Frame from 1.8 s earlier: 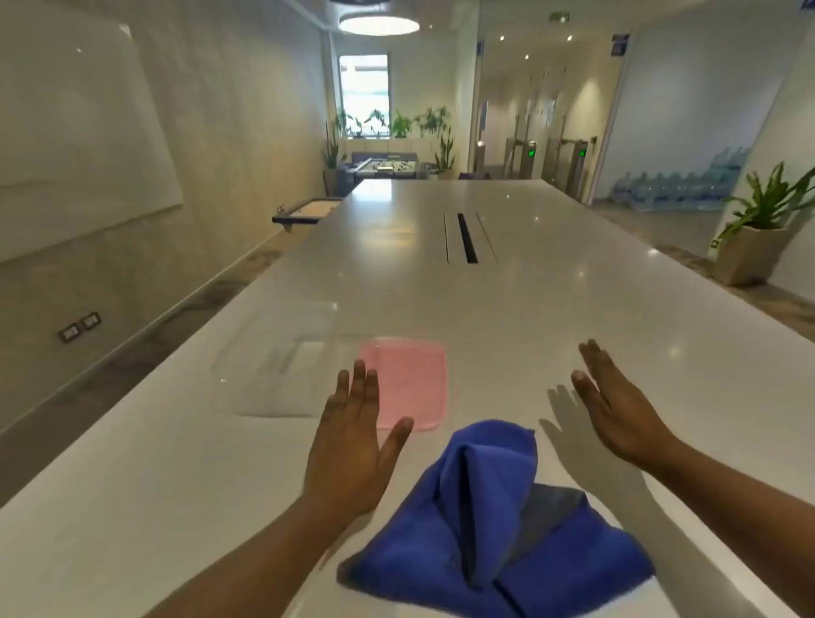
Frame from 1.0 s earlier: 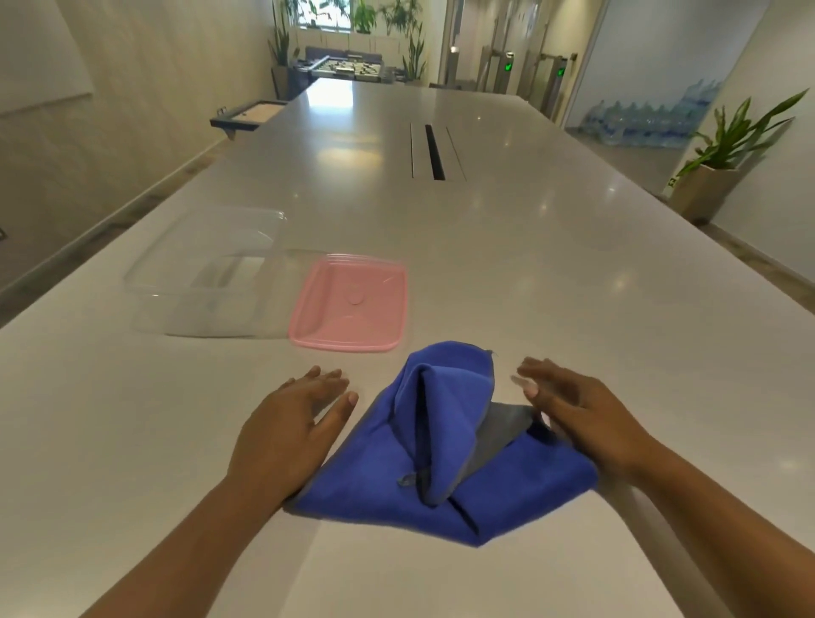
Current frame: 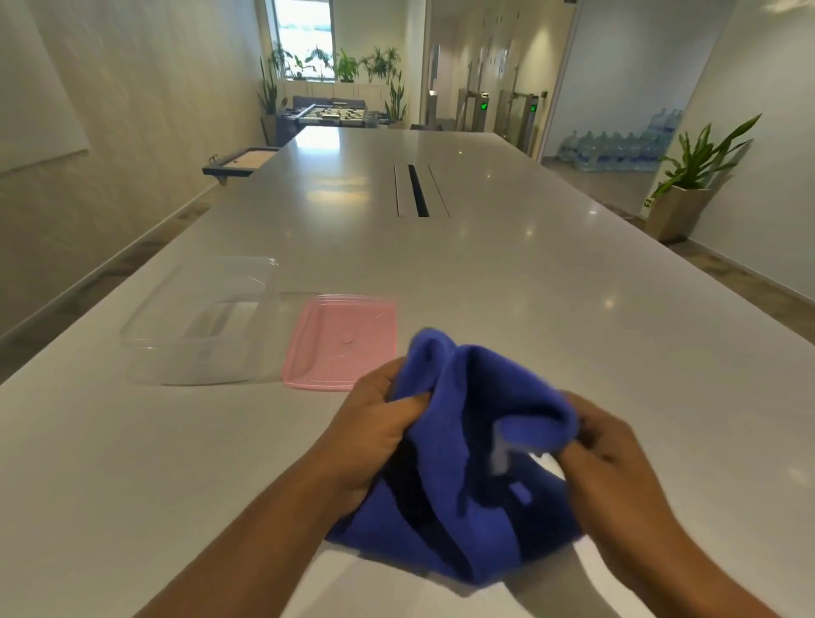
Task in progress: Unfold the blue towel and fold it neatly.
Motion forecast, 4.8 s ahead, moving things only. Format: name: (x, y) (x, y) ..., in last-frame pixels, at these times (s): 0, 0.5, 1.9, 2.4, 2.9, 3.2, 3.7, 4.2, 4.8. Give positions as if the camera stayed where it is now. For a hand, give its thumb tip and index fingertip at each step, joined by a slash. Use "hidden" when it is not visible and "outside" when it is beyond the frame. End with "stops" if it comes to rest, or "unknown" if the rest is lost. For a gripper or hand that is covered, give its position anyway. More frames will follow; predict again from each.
blue towel: (461, 459) (505, 389) (543, 149) (499, 316) (466, 439) (489, 392) (480, 485) (465, 465) (485, 458)
left hand: (449, 398)/(454, 392) (388, 281)/(391, 273) outside unknown

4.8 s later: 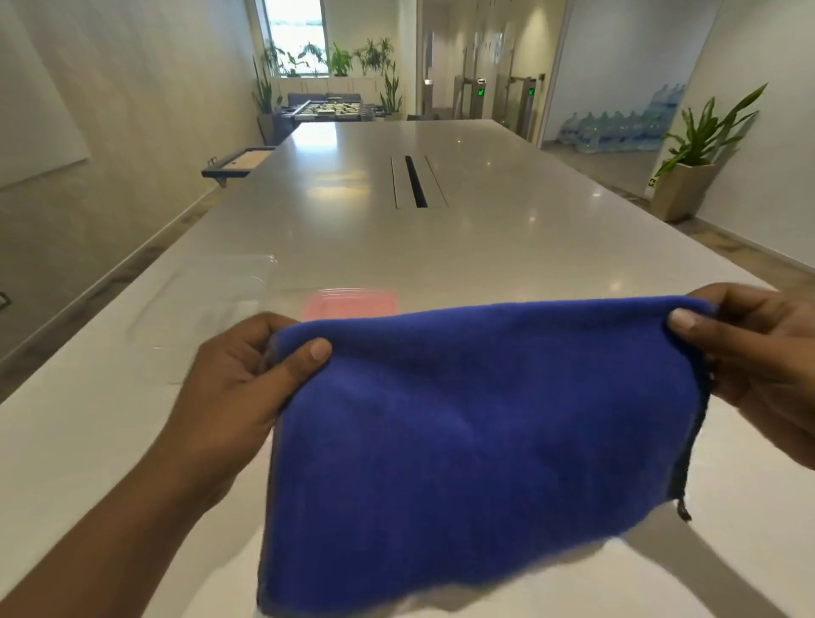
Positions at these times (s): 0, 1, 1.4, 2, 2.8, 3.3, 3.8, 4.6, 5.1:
blue towel: (481, 440) (468, 506) (479, 490) (503, 500) (497, 499) (512, 404) (484, 421) (485, 393) (486, 390)
left hand: (343, 346)/(328, 351) (449, 613)/(454, 584) (412, 511)/(422, 495) outside/(431, 595) (507, 416)/(462, 425) (496, 312)/(505, 341) (440, 331)/(461, 340) (407, 355)/(409, 347) (412, 360)/(420, 316)
right hand: (696, 338)/(664, 333) (549, 513)/(574, 448) (614, 493)/(603, 467) (668, 509)/(644, 492) (529, 532)/(511, 475) (571, 431)/(566, 408) (579, 398)/(546, 394) (591, 364)/(577, 337) (562, 427)/(542, 326)

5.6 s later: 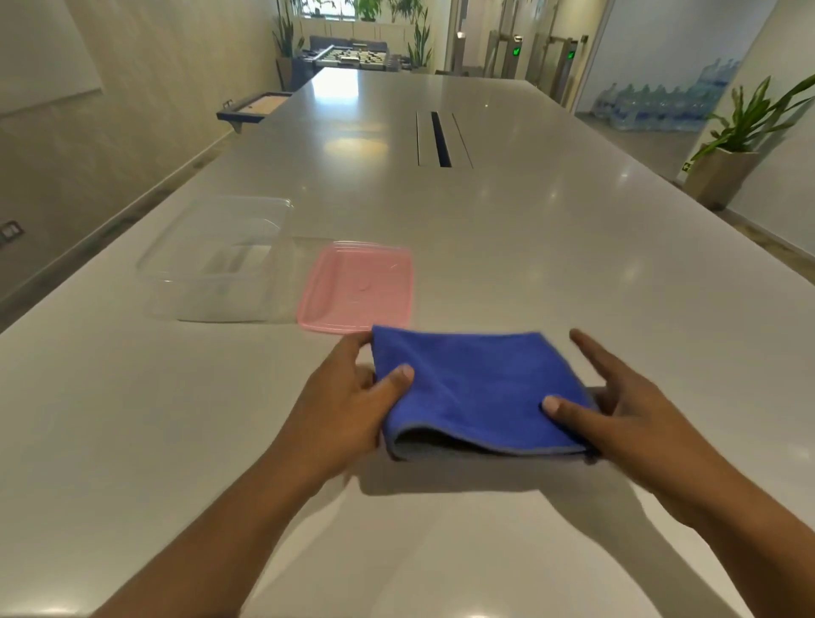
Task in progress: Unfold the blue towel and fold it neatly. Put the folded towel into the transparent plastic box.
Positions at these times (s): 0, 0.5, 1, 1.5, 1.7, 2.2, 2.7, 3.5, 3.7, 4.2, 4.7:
blue towel: (481, 392) (461, 428) (440, 458) (341, 389) (252, 366) (158, 279) (210, 225) (231, 257) (239, 261) stops
left hand: (409, 364)/(384, 327) (469, 410)/(448, 353) (443, 392)/(412, 378) (308, 347)/(328, 343) (193, 322)/(240, 308) (100, 255)/(94, 200) (164, 223)/(169, 194) (158, 238)/(160, 221) (152, 244)/(152, 226) (124, 241)/(142, 236) (273, 313)/(274, 296)
right hand: (540, 404)/(562, 325) (467, 410)/(474, 355) (457, 428)/(468, 363) (352, 398)/(403, 329) (243, 426)/(309, 328) (183, 270)/(208, 202) (222, 222)/(239, 182) (178, 280)/(193, 262) (209, 307)/(206, 258) (190, 278)/(215, 254) (322, 273)/(324, 272)

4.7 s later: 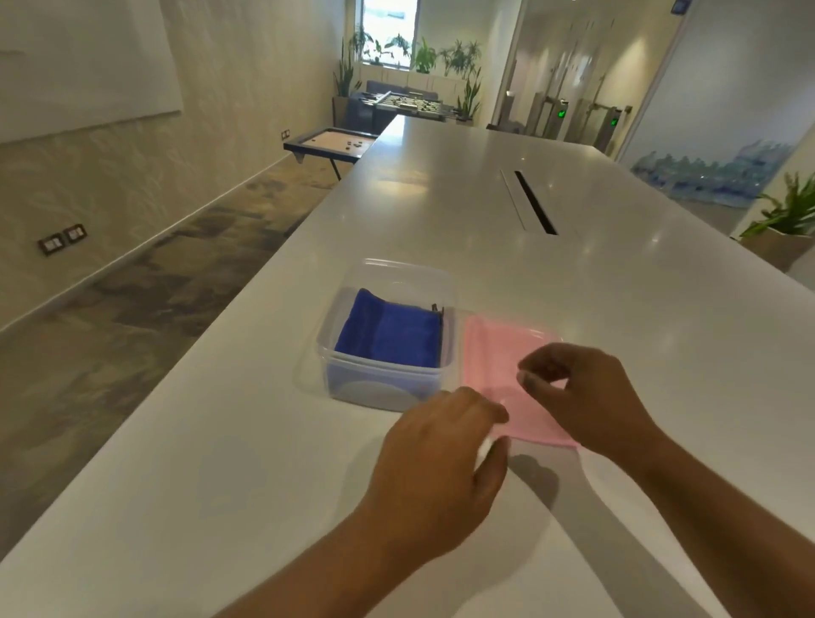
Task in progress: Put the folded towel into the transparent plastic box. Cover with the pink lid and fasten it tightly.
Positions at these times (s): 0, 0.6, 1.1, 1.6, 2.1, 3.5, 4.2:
pink plastic lid: (512, 376) (542, 386) (595, 383) (606, 406) (509, 430) (390, 301) (393, 312)
left hand: (515, 439)/(510, 414) (541, 445)/(534, 428) (558, 425)/(562, 422) (568, 458)/(572, 456) (438, 471)/(408, 416) (337, 333)/(323, 317) (324, 329)/(316, 322)
right hand: (521, 374)/(519, 371) (566, 474)/(566, 438) (630, 433)/(673, 391) (648, 425)/(622, 401) (581, 413)/(577, 363) (432, 263)/(449, 256) (429, 282)/(450, 270)

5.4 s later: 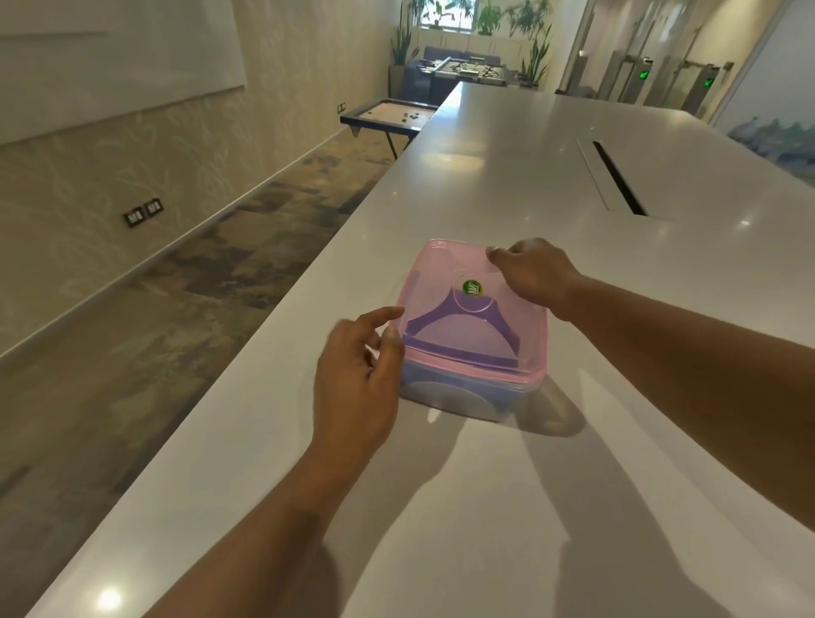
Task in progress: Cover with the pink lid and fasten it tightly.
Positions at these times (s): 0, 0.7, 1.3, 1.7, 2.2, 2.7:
left hand: (395, 320)/(397, 308) (547, 382)/(538, 338) (547, 377)/(538, 338) (548, 378)/(541, 340) (551, 385)/(537, 347) (446, 326)/(424, 299)

